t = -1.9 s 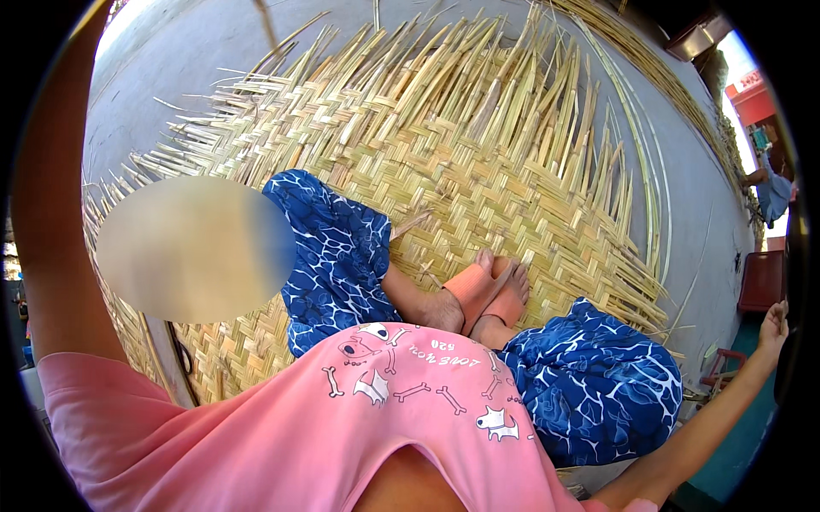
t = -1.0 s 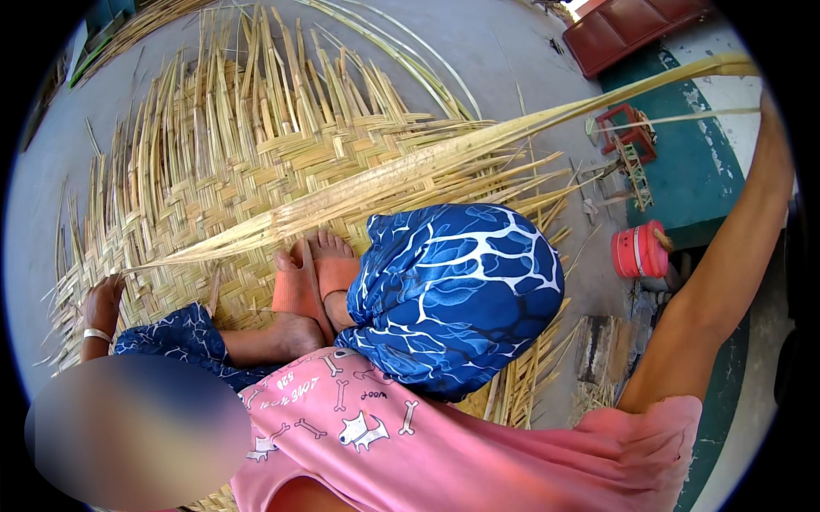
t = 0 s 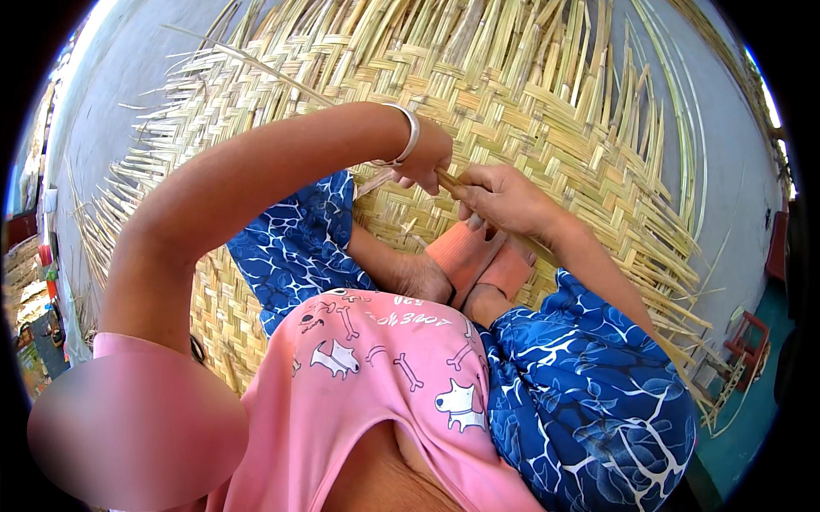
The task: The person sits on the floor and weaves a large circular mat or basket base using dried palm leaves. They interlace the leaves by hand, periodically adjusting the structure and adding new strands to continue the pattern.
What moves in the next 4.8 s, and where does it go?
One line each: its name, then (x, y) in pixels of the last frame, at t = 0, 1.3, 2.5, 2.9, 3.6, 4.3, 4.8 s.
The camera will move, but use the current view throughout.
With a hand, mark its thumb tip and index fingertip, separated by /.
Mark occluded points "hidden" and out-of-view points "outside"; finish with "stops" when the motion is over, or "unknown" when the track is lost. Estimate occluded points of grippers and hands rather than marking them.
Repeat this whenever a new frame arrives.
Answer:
pair of long dried palm strips: (442, 179) (405, 125) (390, 144) (385, 143) (375, 120) (353, 100) (360, 101)
left hand: (438, 182)/(426, 175) (435, 127)/(448, 128) (430, 149)/(450, 159) (404, 132)/(422, 139) (412, 124)/(434, 135) (422, 117)/(441, 128) (409, 129)/(425, 133)
right hand: (461, 188)/(462, 196) (498, 196)/(490, 214) (511, 186)/(511, 195) (496, 190)/(483, 203) (480, 201)/(481, 214) (507, 147)/(514, 129) (469, 204)/(469, 229)

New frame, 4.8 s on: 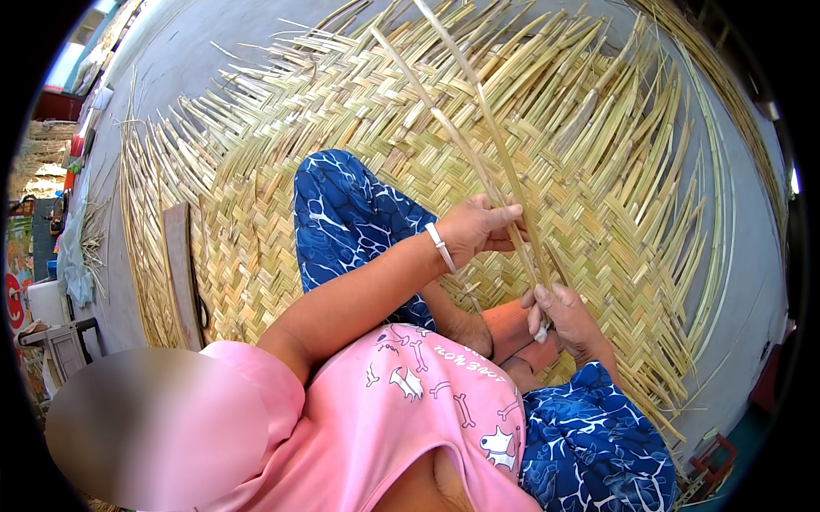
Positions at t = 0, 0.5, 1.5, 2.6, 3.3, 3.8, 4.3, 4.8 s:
pair of long dried palm strips: (484, 160) (479, 173) (466, 155) (490, 138) (639, 137) (639, 156) (650, 154) (638, 127)
left hand: (520, 207)/(527, 213) (510, 222)/(514, 228) (514, 213)/(520, 216) (516, 192)/(520, 202) (503, 90)/(496, 80) (501, 87)/(501, 73) (539, 68)/(534, 79) (567, 46)/(576, 69)
right hand: (541, 287)/(529, 306) (524, 314)/(507, 327) (536, 290)/(530, 291) (522, 297)/(516, 300) (588, 243)/(581, 245) (590, 260)/(585, 260) (593, 247)/(586, 248) (585, 217)/(579, 218)

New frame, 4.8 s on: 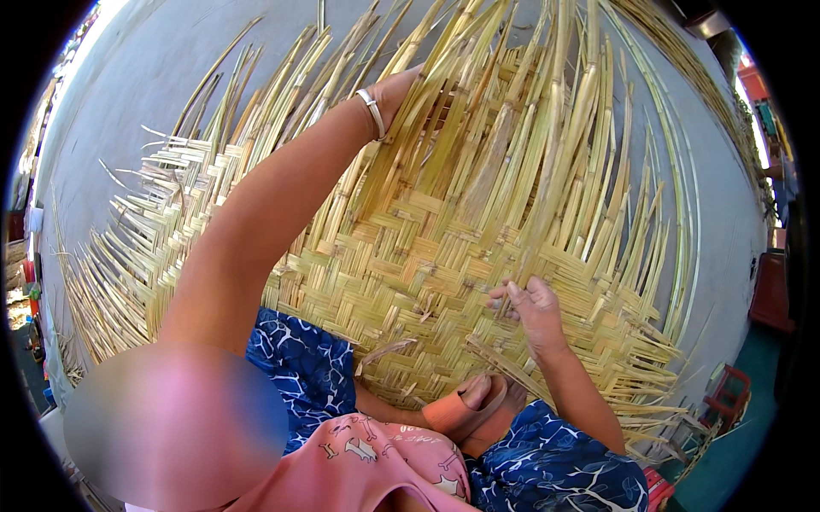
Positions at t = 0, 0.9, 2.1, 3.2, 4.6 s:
pair of long dried palm strips: (564, 141) (411, 67) (303, 130) (300, 135) (282, 137)
left hand: (444, 61)/(463, 89) (425, 56)/(426, 60) (329, 131)/(335, 137) (300, 134)/(308, 135) (282, 130)/(281, 135)
right hand: (511, 284)/(505, 280) (487, 190)/(483, 188) (479, 197)/(485, 201) (476, 197)/(481, 205) (451, 185)/(454, 184)

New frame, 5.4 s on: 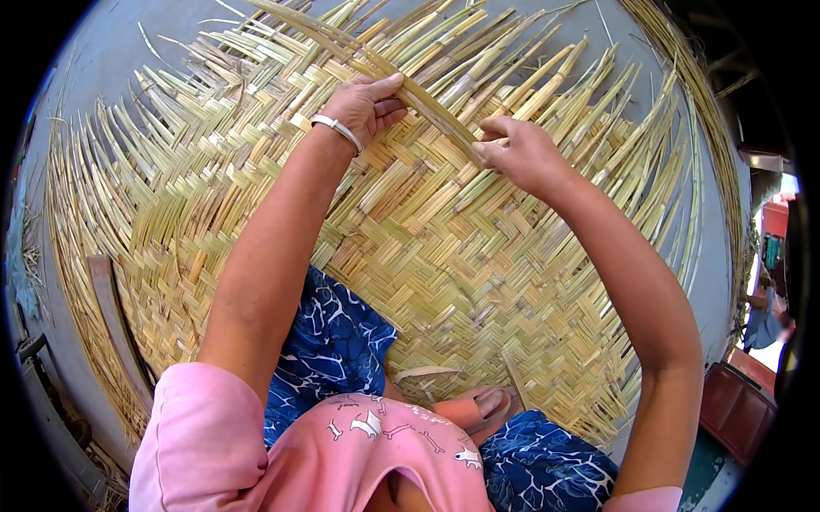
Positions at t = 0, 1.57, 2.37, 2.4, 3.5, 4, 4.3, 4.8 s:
pair of long dried palm strips: (404, 87) (550, 104) (531, 86) (525, 77) (411, 66) (382, 73) (378, 78) (366, 62)
left hand: (401, 76)/(402, 80) (501, 98)/(484, 100) (545, 93)/(507, 44) (540, 89)/(505, 47) (360, 8)/(364, 14) (354, 33)/(350, 28) (347, 42)/(347, 40) (341, 38)/(352, 36)
right hand: (483, 149)/(487, 137) (490, 143)/(487, 155) (468, 147)/(475, 141) (465, 148)/(472, 140) (460, 145)/(466, 141) (470, 156)/(476, 139) (470, 170)/(466, 150) (409, 103)/(426, 105)

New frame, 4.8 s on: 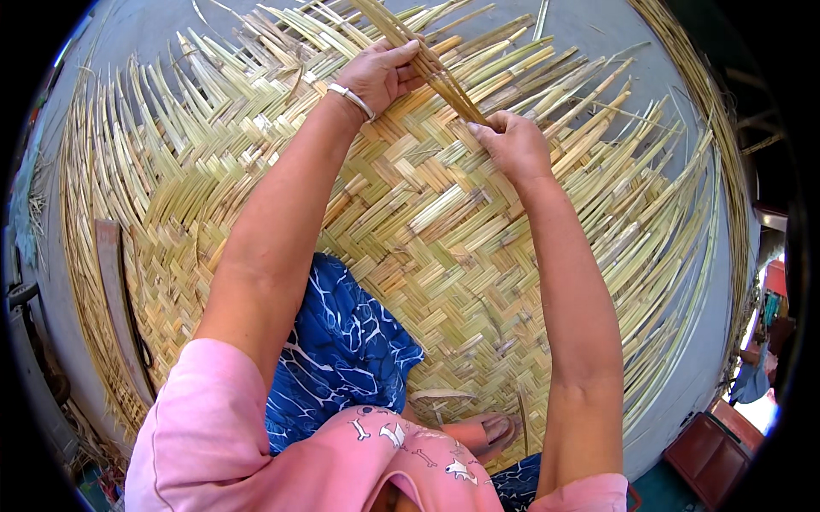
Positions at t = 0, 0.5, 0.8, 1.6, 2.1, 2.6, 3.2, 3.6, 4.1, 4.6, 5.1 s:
pair of long dried palm strips: (436, 74) (506, 81) (534, 93) (525, 82) (419, 58) (424, 52) (421, 50) (403, 57) (398, 49) (407, 29) (447, 29)
left hand: (414, 43)/(425, 43) (475, 64)/(477, 58) (491, 85)/(470, 74) (527, 82)/(525, 73) (405, 37)/(409, 31) (413, 21)/(404, 25) (408, 18)/(409, 18) (387, 28)/(390, 33) (369, 18)/(378, 26) (402, 9)/(411, 24) (424, 60)/(419, 56)
right hand: (472, 126)/(485, 130) (494, 123)/(500, 133) (502, 126)/(507, 134) (488, 130)/(497, 125) (482, 130)/(484, 126) (484, 131)/(486, 128) (489, 125)/(488, 124) (485, 127)/(485, 129) (436, 80)/(448, 69) (416, 54)/(431, 59) (432, 53)/(443, 60)

